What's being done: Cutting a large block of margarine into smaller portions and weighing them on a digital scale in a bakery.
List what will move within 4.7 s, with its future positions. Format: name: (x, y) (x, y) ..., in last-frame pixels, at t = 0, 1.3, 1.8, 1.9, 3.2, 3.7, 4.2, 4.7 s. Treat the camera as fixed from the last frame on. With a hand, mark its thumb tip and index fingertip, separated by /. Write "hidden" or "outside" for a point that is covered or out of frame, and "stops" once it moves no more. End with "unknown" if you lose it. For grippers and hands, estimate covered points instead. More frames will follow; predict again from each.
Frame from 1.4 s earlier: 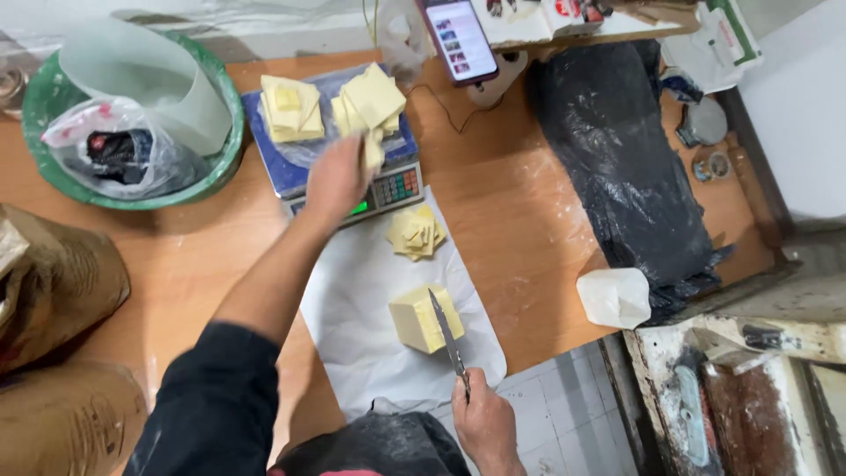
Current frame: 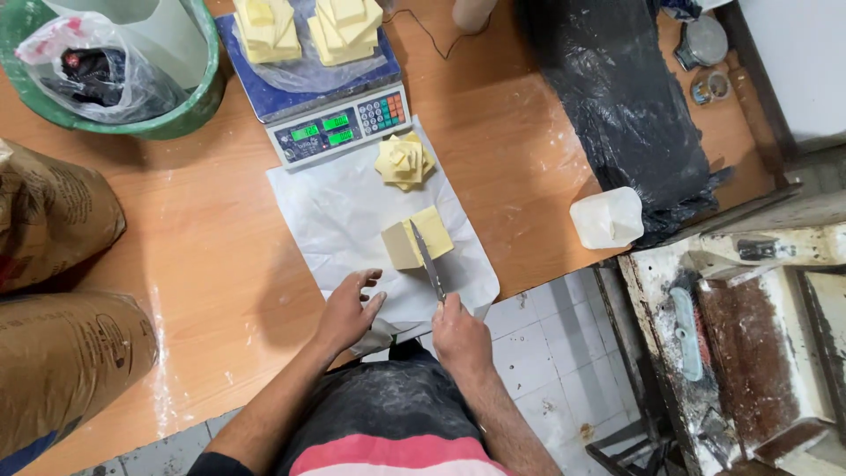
kitchen knife with dark handle: (431, 268) (423, 275) hidden hidden (386, 334) (447, 303) (484, 281) (447, 250)
small margarine piece: hidden hidden hidden hidden (360, 344) (290, 230) (321, 110) outside
small margarine slice: hidden hidden hidden hidden hidden (418, 285) (458, 245) (426, 198)
left hand: (383, 294)/(378, 271) (394, 287)/(389, 264) (424, 270)/(433, 239) (427, 269)/(431, 241) (342, 339)/(362, 322) (290, 227)/(303, 217) (398, 41)/outside (447, 219)/(420, 148)
right hand: (436, 308)/(448, 307) (427, 306)/(438, 299) (430, 314)/(433, 303) (428, 313)/(432, 302) (413, 359)/(424, 356) (478, 331)/(481, 338) (495, 303)/(487, 304) (454, 267)/(443, 276)

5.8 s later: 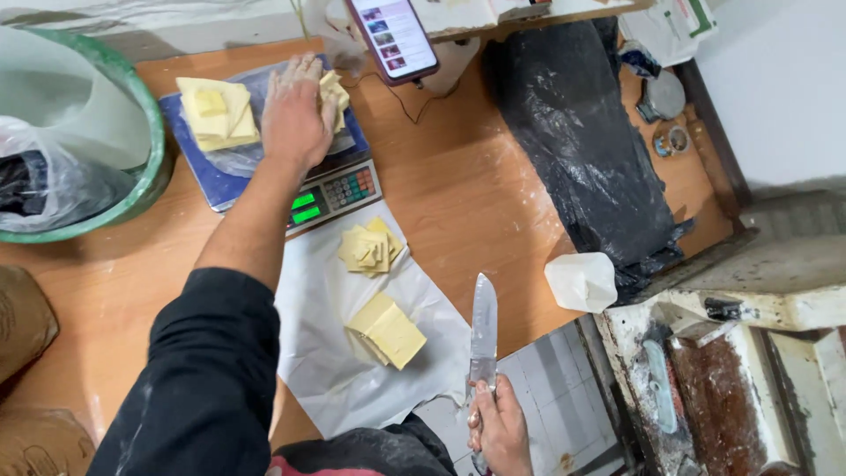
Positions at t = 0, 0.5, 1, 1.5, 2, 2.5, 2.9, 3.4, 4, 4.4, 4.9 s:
kitchen knife with dark handle: (482, 360) (463, 360) (416, 376) (389, 369) (386, 362) (382, 360) (365, 376) (340, 399) (343, 394) (441, 368) (460, 338)
small margarine slice: (322, 155) (305, 80) (305, 80) hidden hidden hidden hidden hidden hidden hidden hidden
rectangular margarine slice: hidden hidden hidden hidden hidden hidden hidden hidden (344, 345) (343, 332) (291, 156)
left hand: (338, 100)/(324, 63) (325, 299)/(316, 261) (327, 394)/(317, 362) (319, 390)/(312, 355) (330, 388)/(362, 351) (365, 375)/(391, 353) (368, 367)/(393, 345) (360, 371)/(390, 352) (301, 362)/(301, 342) (338, 347)/(334, 309) (285, 197)/(287, 168)
right hand: (481, 386)/(472, 386) (463, 395)/(462, 400) (432, 419)/(442, 415) (406, 408)/(415, 407) (396, 394)/(404, 389) (388, 384)/(395, 369) (395, 391)/(398, 383) (347, 415)/(354, 403) (353, 431)/(362, 429) (437, 396)/(434, 401) (455, 360)/(452, 366)

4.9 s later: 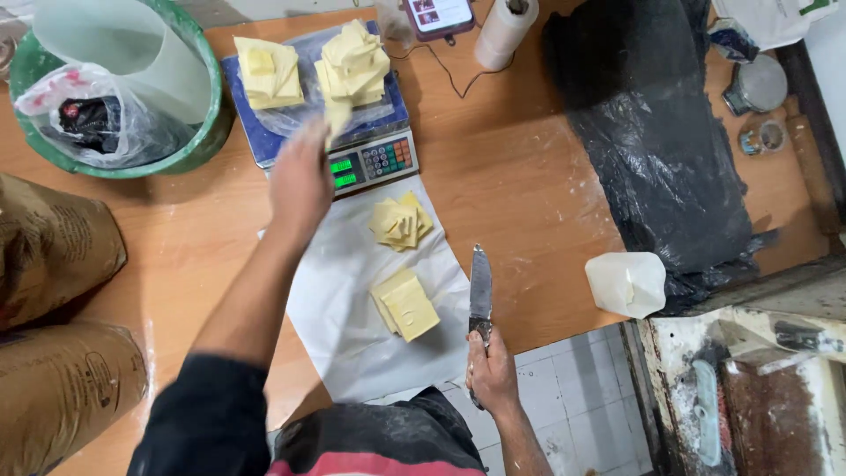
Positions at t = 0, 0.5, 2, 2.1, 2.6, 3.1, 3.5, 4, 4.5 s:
kitchen knife with dark handle: (480, 315) (497, 321) (490, 331) (495, 320) (487, 277) stops
rectangular margarine slice: (336, 119) (343, 46) stops
left hand: (321, 153)/(325, 124) (338, 152)/(324, 108) (349, 374)/(352, 340) (349, 381)/(352, 348) (349, 389)/(347, 357) (392, 422)/(382, 399) (361, 422)/(359, 408) (305, 378)/(308, 376) (311, 356)/(313, 357)
right hand: (472, 335)/(469, 342) (487, 336)/(479, 341) (475, 368)/(485, 370) (482, 354)/(495, 360) (492, 308)/(504, 295) (491, 394)/(461, 360) (500, 346)/(497, 333) (496, 288)/(488, 280) (465, 273)/(463, 274)

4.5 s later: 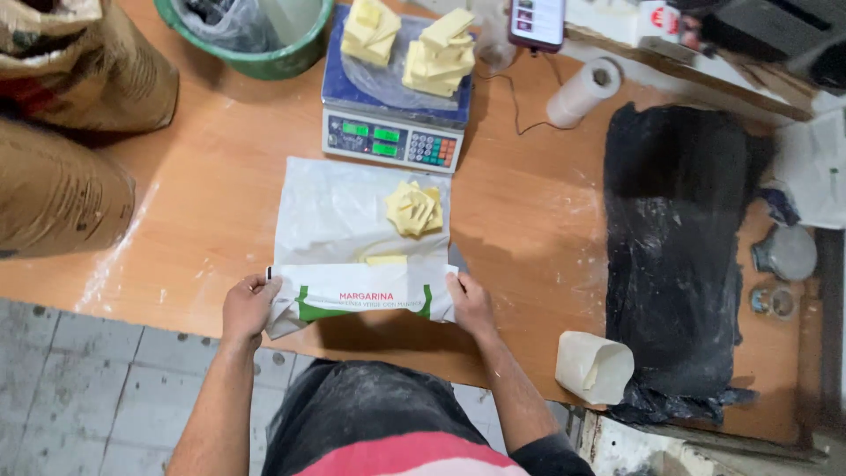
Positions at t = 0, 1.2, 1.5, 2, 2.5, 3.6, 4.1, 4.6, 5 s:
large margarine block: (385, 260) (385, 260) (379, 266) (389, 276) (467, 290) (366, 292) (370, 303) stops
left hand: (279, 279)/(279, 283) (321, 297)/(316, 294) (366, 359)/(362, 331) (366, 367)/(337, 357) (364, 389)/(337, 372) (349, 405)/(330, 394) (321, 362)/(301, 368) (373, 245)/(375, 209) (365, 256)/(376, 215)
right hand: (451, 276)/(448, 279) (392, 221)/(411, 173) (367, 304)/(371, 245) (386, 289)/(411, 247) (500, 298)/(500, 270) (397, 295)/(395, 262) (397, 225)/(430, 182) (386, 224)/(411, 180) (393, 220)/(412, 190)

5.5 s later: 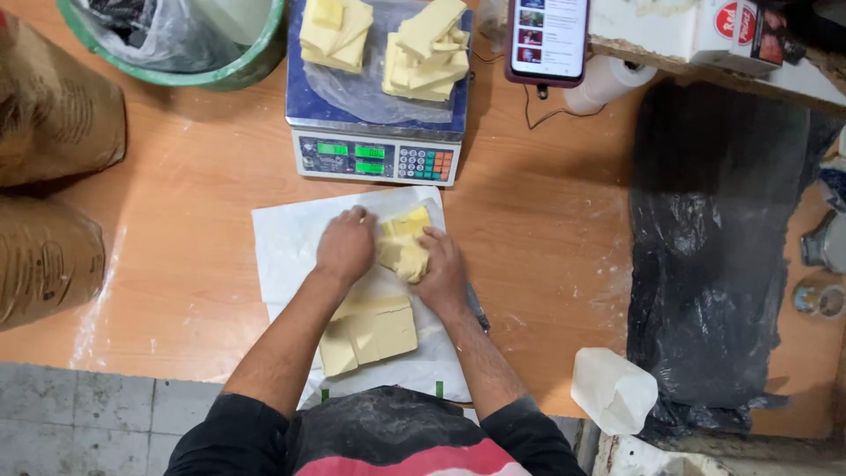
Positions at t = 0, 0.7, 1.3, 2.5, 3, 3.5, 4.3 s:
fanned stack of margarine slices: (403, 246) (410, 260) (402, 275) (287, 215) (143, 206) stops
left hand: (367, 238)/(371, 226) (433, 219)/(413, 224) (413, 223)/(412, 232) (233, 301)/(231, 283) (189, 359)/(191, 344) (192, 369)/(190, 353) (321, 406)/(313, 377)
right hand: (402, 269)/(420, 241) (403, 268)/(436, 230) (397, 285)/(431, 239) (273, 230)/(296, 177) (124, 218)/(147, 165) (142, 238)/(169, 168) (425, 429)/(419, 415)

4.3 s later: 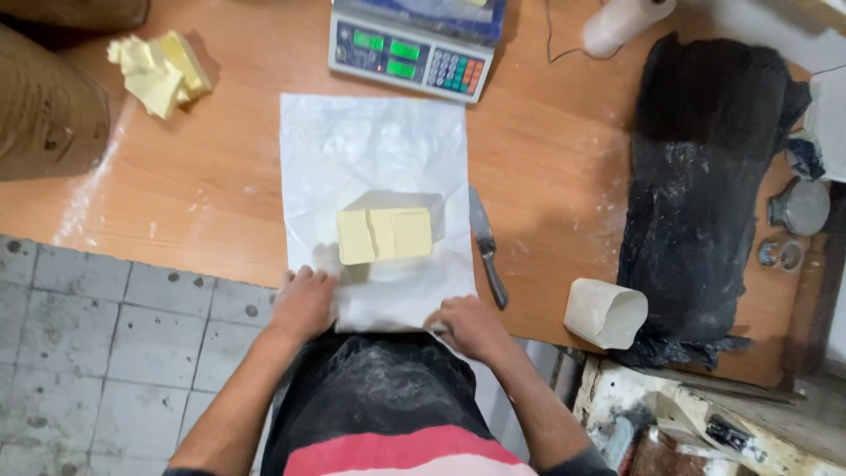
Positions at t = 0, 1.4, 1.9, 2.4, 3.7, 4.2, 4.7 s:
large margarine block: (385, 234) (381, 240) (393, 221) (396, 207) (426, 261) (781, 270) (799, 346)
white and green margarine wrapper: (378, 214) (399, 196) (407, 184) (399, 184) (439, 261) (805, 271) (817, 342)
left hand: (335, 306)/(328, 279) (355, 243)/(380, 195) (374, 214)/(405, 179) (380, 197)/(401, 164) (434, 206)/(438, 155) (442, 236)/(448, 199) (440, 235)/(435, 197)
right hand: (440, 331)/(433, 319) (402, 267)/(407, 205) (412, 235)/(419, 180) (418, 233)/(431, 165) (444, 295)/(439, 257) (805, 293)/(824, 307) (801, 342)/(830, 367)

